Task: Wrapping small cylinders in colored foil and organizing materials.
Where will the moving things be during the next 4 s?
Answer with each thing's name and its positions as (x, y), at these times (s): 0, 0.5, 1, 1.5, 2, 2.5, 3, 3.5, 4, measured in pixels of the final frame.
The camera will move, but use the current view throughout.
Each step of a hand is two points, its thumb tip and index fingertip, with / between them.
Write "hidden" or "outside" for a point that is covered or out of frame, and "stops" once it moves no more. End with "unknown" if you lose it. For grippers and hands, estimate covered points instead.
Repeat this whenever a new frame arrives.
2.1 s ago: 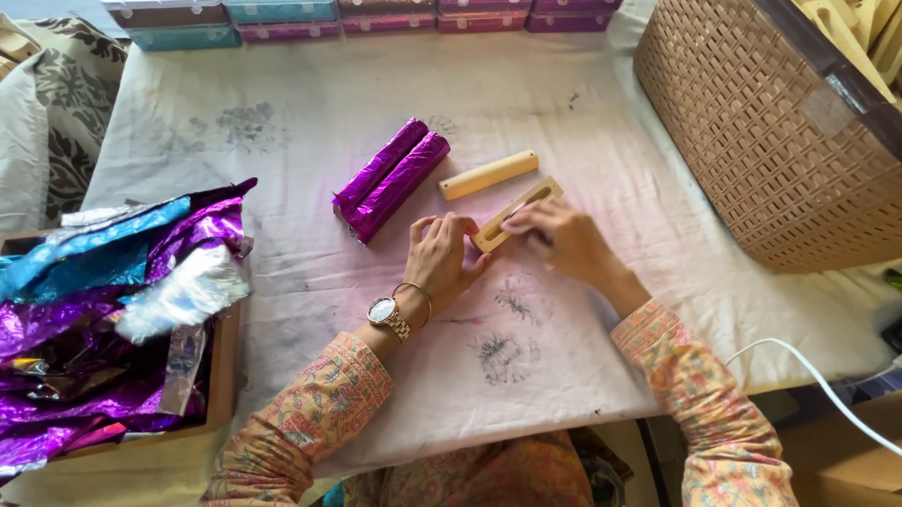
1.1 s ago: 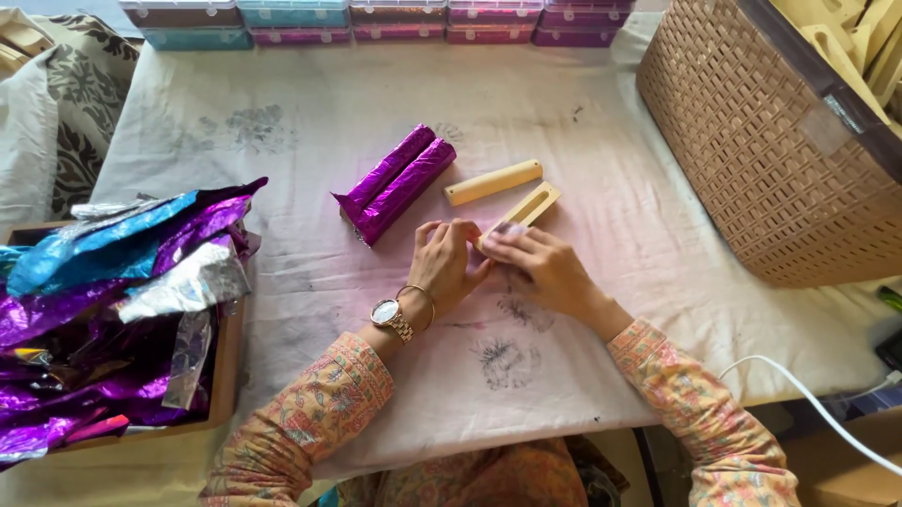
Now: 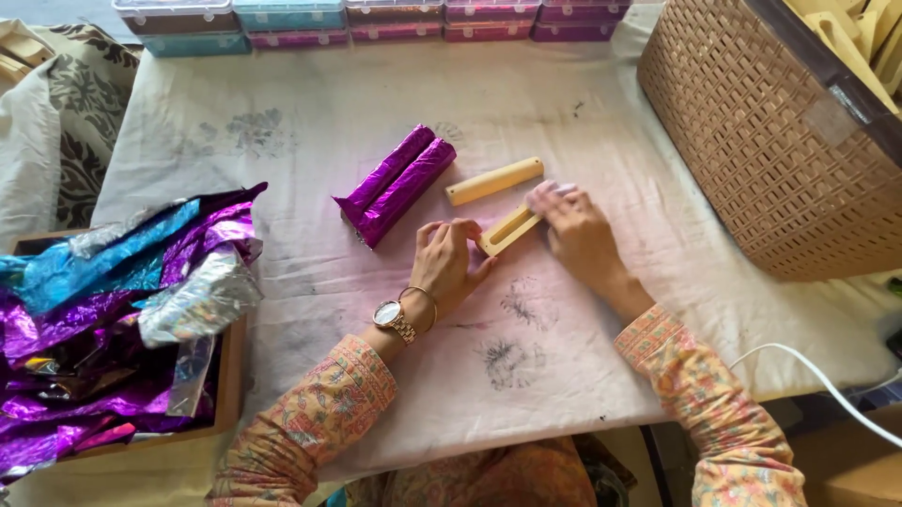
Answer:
small pale pink cloth: (551, 194) (511, 222) (512, 222) (511, 222) (514, 222) (497, 231) (502, 230) (520, 210) (533, 199)
left hand: (493, 260)/(474, 229) (492, 261)/(473, 229) (493, 262)/(474, 228) (493, 260)/(476, 227) (493, 261)/(476, 227) (489, 260)/(477, 227) (489, 260)/(476, 229) (475, 238)/(473, 227) (482, 250)/(480, 225)
right hand: (554, 223)/(534, 192) (513, 256)/(493, 234) (514, 256)/(495, 235) (515, 255)/(494, 234) (512, 257)/(494, 236) (504, 270)/(480, 244) (503, 265)/(485, 240) (532, 224)/(513, 208) (542, 219)/(531, 195)

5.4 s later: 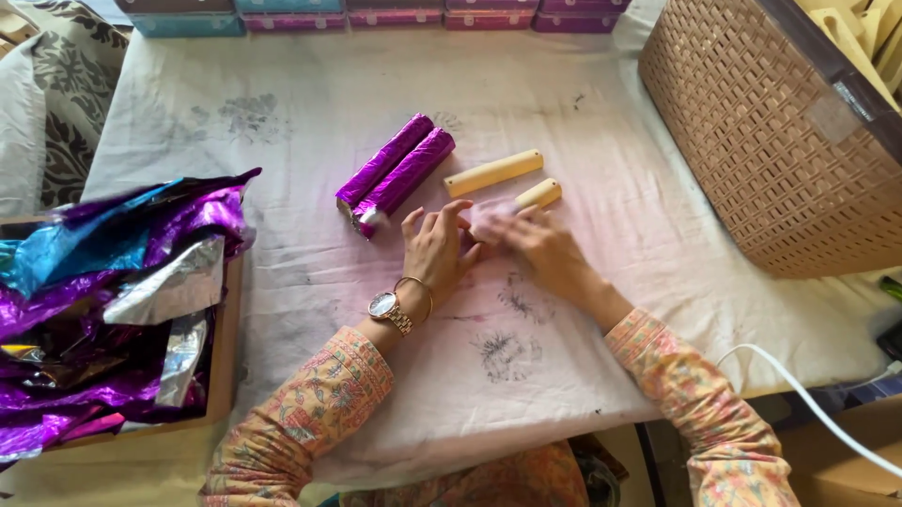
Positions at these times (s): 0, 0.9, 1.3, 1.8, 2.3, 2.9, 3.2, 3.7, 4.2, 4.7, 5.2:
small pale pink cloth: (492, 218) (513, 206) (552, 183) (532, 193) (499, 212) (505, 201) (518, 200) (543, 185) (545, 184) (522, 193) (488, 216)
left hand: (481, 246)/(467, 200) (485, 246)/(468, 202) (484, 245)/(468, 203) (485, 245)/(469, 202) (484, 245)/(467, 206) (485, 246)/(466, 207) (485, 245)/(469, 205) (484, 245)/(469, 206) (479, 247)/(471, 208) (486, 246)/(475, 210) (486, 248)/(468, 223)
right hand: (501, 246)/(479, 226) (521, 227)/(508, 207) (553, 205)/(537, 187) (532, 221)/(512, 203) (507, 244)/(486, 225) (511, 229)/(492, 208) (526, 220)/(510, 203) (553, 205)/(536, 186) (540, 212)/(530, 190) (515, 228)/(508, 204) (496, 250)/(476, 225)

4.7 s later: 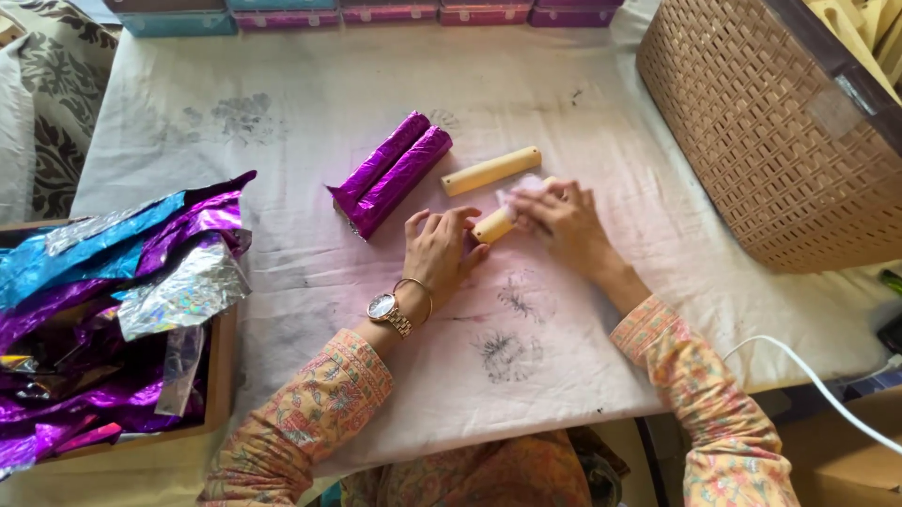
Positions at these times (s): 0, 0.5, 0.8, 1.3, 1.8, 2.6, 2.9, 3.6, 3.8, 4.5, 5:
small pale pink cloth: (523, 193) (489, 217) (551, 185) (507, 210) (500, 209) (497, 216) (510, 208) (543, 182) (502, 215) (492, 220) (556, 199)
left hand: (487, 246)/(476, 211) (487, 248)/(469, 223) (488, 245)/(473, 224) (479, 242)/(482, 238) (479, 241)/(483, 212) (485, 245)/(473, 198) (493, 251)/(482, 212) (494, 249)/(471, 221) (492, 249)/(471, 219) (488, 249)/(469, 218) (484, 235)/(469, 199)
right hand: (516, 228)/(509, 205) (497, 251)/(477, 226) (551, 204)/(536, 188) (518, 228)/(503, 212) (513, 238)/(498, 214) (525, 238)/(494, 218) (520, 229)/(504, 210) (558, 204)/(529, 188) (515, 234)/(497, 215) (509, 249)/(485, 227) (547, 220)/(550, 192)

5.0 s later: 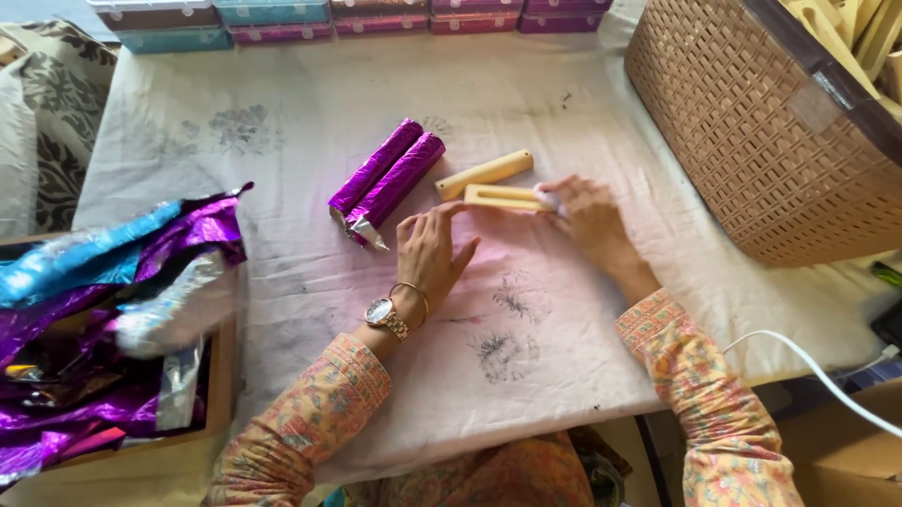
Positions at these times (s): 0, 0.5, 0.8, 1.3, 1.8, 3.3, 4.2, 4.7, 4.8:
slotted pale wooden handle: (510, 199) (583, 153) (591, 160) stops
slotted pale wooden handle: (485, 173) (485, 173) (485, 173) (504, 192) (528, 213) (522, 209) stops
small pale pink cloth: (547, 197) (600, 154) (526, 201) (541, 190) (534, 194) (496, 217) (532, 191) (543, 183) (515, 204)
left hand: (476, 236)/(459, 201) (476, 239)/(475, 226) (475, 239)/(476, 221) (467, 222)/(472, 202) (495, 251)/(485, 229) (485, 247)/(469, 224) stops
right hand: (539, 219)/(540, 191) (608, 170)/(606, 150) (535, 212)/(540, 195) (547, 201)/(542, 183) (542, 206)/(536, 182) (508, 235)/(493, 219) (542, 211)/(524, 190) (547, 204)/(536, 186) (524, 222)/(511, 200)

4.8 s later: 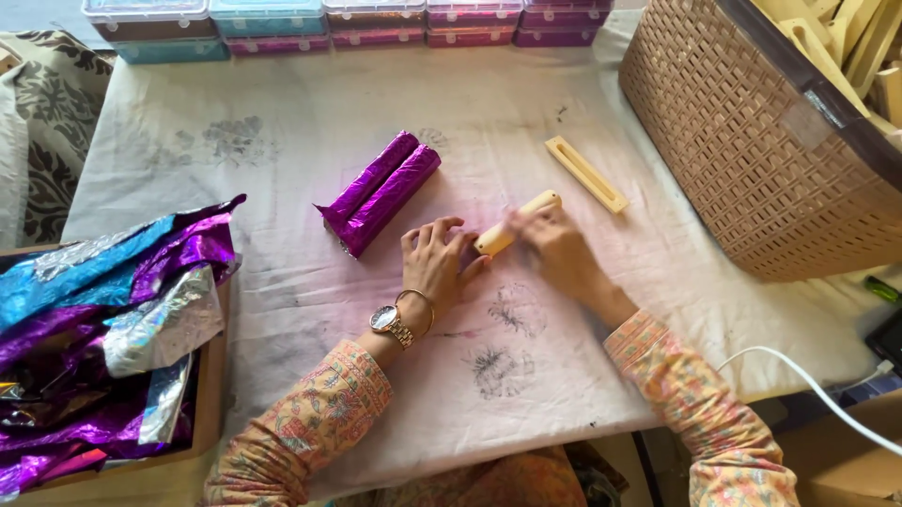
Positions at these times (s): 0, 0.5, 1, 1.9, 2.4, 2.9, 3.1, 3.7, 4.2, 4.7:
small pale pink cloth: (513, 218) (538, 198) (546, 191) (481, 237) (534, 191) (525, 215) (494, 237) (480, 233) stops
left hand: (488, 259)/(471, 232) (488, 259)/(472, 233) (488, 260)/(472, 235) (481, 264)/(467, 237) (471, 242)/(472, 220) (496, 265)/(487, 244) (487, 263)/(481, 240) (484, 260)/(466, 224) stops
right hand: (521, 235)/(509, 214) (544, 217)/(530, 200) (550, 211)/(538, 193) (497, 260)/(480, 241) (542, 211)/(530, 194) (531, 225)/(524, 211) (507, 257)/(494, 242) (497, 258)/(479, 238) stops

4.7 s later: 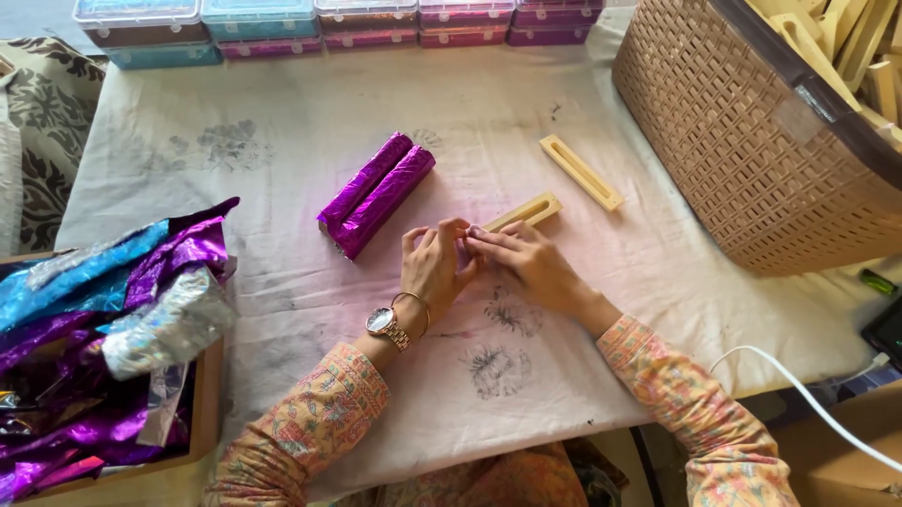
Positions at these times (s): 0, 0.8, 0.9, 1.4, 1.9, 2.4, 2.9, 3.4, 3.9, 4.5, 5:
small pale pink cloth: (472, 232) (522, 196) (530, 191) (530, 191) (527, 210) (519, 213) (482, 226) (487, 236) (508, 220) (503, 226) (469, 239)
right hand: (494, 257)/(474, 238) (534, 216)/(518, 201) (541, 214)/(528, 196) (539, 217)/(524, 200) (535, 221)/(525, 215) (532, 226)/(523, 220) (507, 243)/(485, 228) (502, 247)/(497, 238) (518, 241)/(510, 228) (506, 242)/(502, 228) (492, 264)/(470, 243)

